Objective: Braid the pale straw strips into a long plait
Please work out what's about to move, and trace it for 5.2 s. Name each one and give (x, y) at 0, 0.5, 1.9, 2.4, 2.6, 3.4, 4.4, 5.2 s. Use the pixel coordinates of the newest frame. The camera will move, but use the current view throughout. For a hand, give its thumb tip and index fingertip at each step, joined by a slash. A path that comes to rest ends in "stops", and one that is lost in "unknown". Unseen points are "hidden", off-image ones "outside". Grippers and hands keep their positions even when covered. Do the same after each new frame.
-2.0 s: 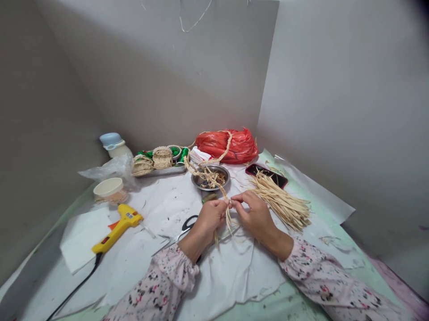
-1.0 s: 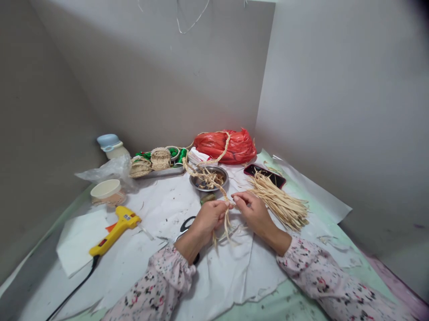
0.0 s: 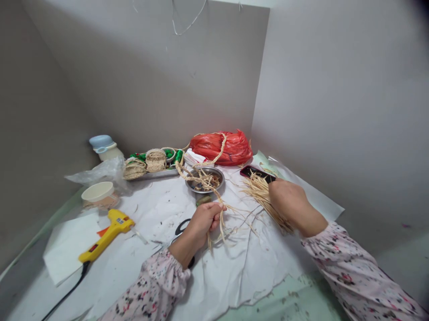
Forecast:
wide pale straw strip: hidden (254, 201) (277, 220) (262, 204) (256, 226) (232, 252) (226, 252) (231, 242)
thin pale straw strip: hidden hidden hidden hidden hidden (238, 217) (251, 245) (282, 264)
left hand: (225, 206)/(226, 212) (226, 205)/(226, 211) (227, 205)/(228, 211) (225, 205)/(227, 210) (225, 204)/(220, 212) (222, 201)/(217, 211) (220, 200)/(212, 212) (219, 200)/(213, 207)
right hand: (278, 194)/(273, 195) (257, 187)/(260, 196) (254, 211)/(257, 216) (235, 195)/(235, 197) (230, 210)/(226, 208) (228, 219)/(218, 214) (230, 220)/(219, 220) (257, 277)/(253, 287)

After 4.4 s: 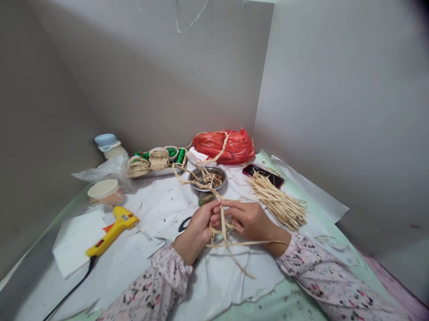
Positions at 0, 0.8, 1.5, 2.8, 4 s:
wide pale straw strip: (229, 249) (233, 239) (228, 249) (231, 260) (220, 265)
thin pale straw strip: (253, 243) (285, 262) hidden hidden hidden
left hand: (222, 198)/(215, 210) (221, 198)/(216, 204) (226, 202)/(223, 207) (231, 212)/(230, 216) (224, 209)/(224, 216)
right hand: (232, 218)/(221, 218) (260, 274)/(256, 283) (255, 181)/(255, 177) (230, 207)/(230, 208) (231, 207)/(232, 212)

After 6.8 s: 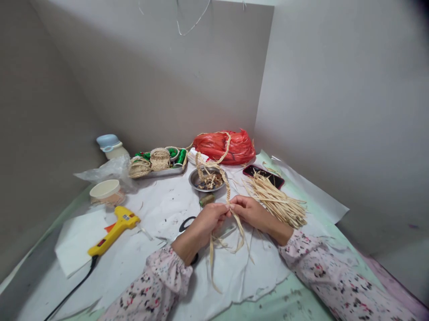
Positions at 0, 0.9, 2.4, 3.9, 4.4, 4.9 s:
braided straw plait: (224, 176) (214, 187) (219, 181) (231, 171) (222, 180) (221, 178)
left hand: (231, 207)/(229, 217) (227, 203)/(219, 213) (227, 210)/(227, 218) (224, 198)/(223, 201) (237, 203)/(235, 216) (228, 206)/(225, 217)
right hand: (229, 207)/(229, 212) (225, 219)/(224, 220) (228, 208)/(229, 213) (237, 198)/(241, 203) (230, 206)/(234, 212) (230, 204)/(232, 212)

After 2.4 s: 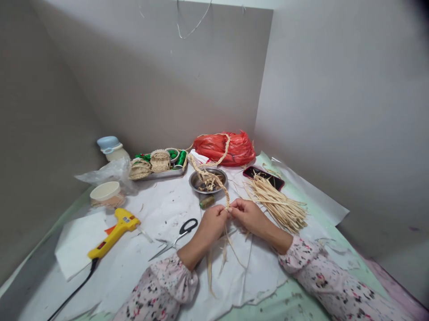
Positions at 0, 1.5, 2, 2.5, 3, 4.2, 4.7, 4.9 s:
braided straw plait: (220, 183) (232, 173) (223, 182) (222, 180) (216, 188) (218, 187) stops
left hand: (228, 212)/(228, 220) (225, 200)/(224, 203) (238, 205)/(236, 218) (229, 208)/(226, 219) (227, 204)/(222, 214) (231, 205)/(228, 217) (230, 204)/(223, 214) (227, 202)/(225, 211)
right hand: (229, 210)/(230, 215) (238, 200)/(242, 205) (231, 208)/(235, 214) (231, 206)/(233, 214) (228, 213)/(228, 221) (233, 206)/(231, 210) (230, 214)/(229, 217) (233, 210)/(227, 208)

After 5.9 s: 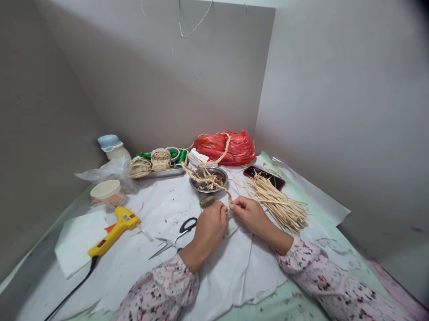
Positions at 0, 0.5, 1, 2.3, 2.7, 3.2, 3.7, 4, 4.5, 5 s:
braided straw plait: (221, 186) (226, 181) (234, 173) (223, 182) (219, 182) (214, 188) (215, 184) (218, 185) (220, 186) (222, 186)
left hand: (224, 208)/(226, 216) (232, 215)/(235, 220) (237, 212)/(239, 224) (235, 205)/(230, 218) (225, 208)/(224, 217) (226, 202)/(222, 212) (224, 200)/(224, 209) (228, 203)/(227, 212) (231, 209)/(230, 216) (228, 207)/(228, 217)
right hand: (232, 207)/(231, 212) (233, 203)/(233, 208) (238, 201)/(239, 204) (231, 206)/(228, 210) (232, 204)/(231, 210) (229, 214)/(227, 217) (225, 221)/(228, 229) (234, 201)/(230, 206) (230, 207)/(229, 214) (233, 205)/(233, 210)

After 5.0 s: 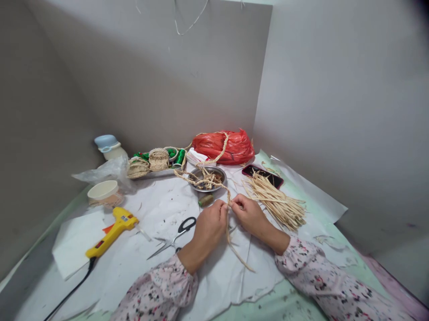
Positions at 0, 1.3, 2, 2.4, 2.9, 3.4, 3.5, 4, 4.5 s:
braided straw plait: (221, 185) (227, 174) (220, 181) (221, 180) (215, 183) stops
pale straw strip: hidden hidden hidden hidden hidden hidden hidden (248, 173) (238, 197)
left hand: (226, 206)/(226, 216) (222, 198)/(222, 206) (233, 203)/(229, 215) (230, 204)/(227, 215) (224, 202)/(220, 212) (223, 198)/(221, 209) (222, 198)/(221, 209) (225, 200)/(226, 209) (226, 200)/(227, 209)
right hand: (231, 204)/(231, 209) (233, 197)/(238, 205) (227, 203)/(231, 211) (230, 202)/(229, 211) (226, 212)/(227, 218) (236, 199)/(239, 206) (245, 197)/(250, 202) (239, 189)/(241, 194) (233, 203)/(229, 201)

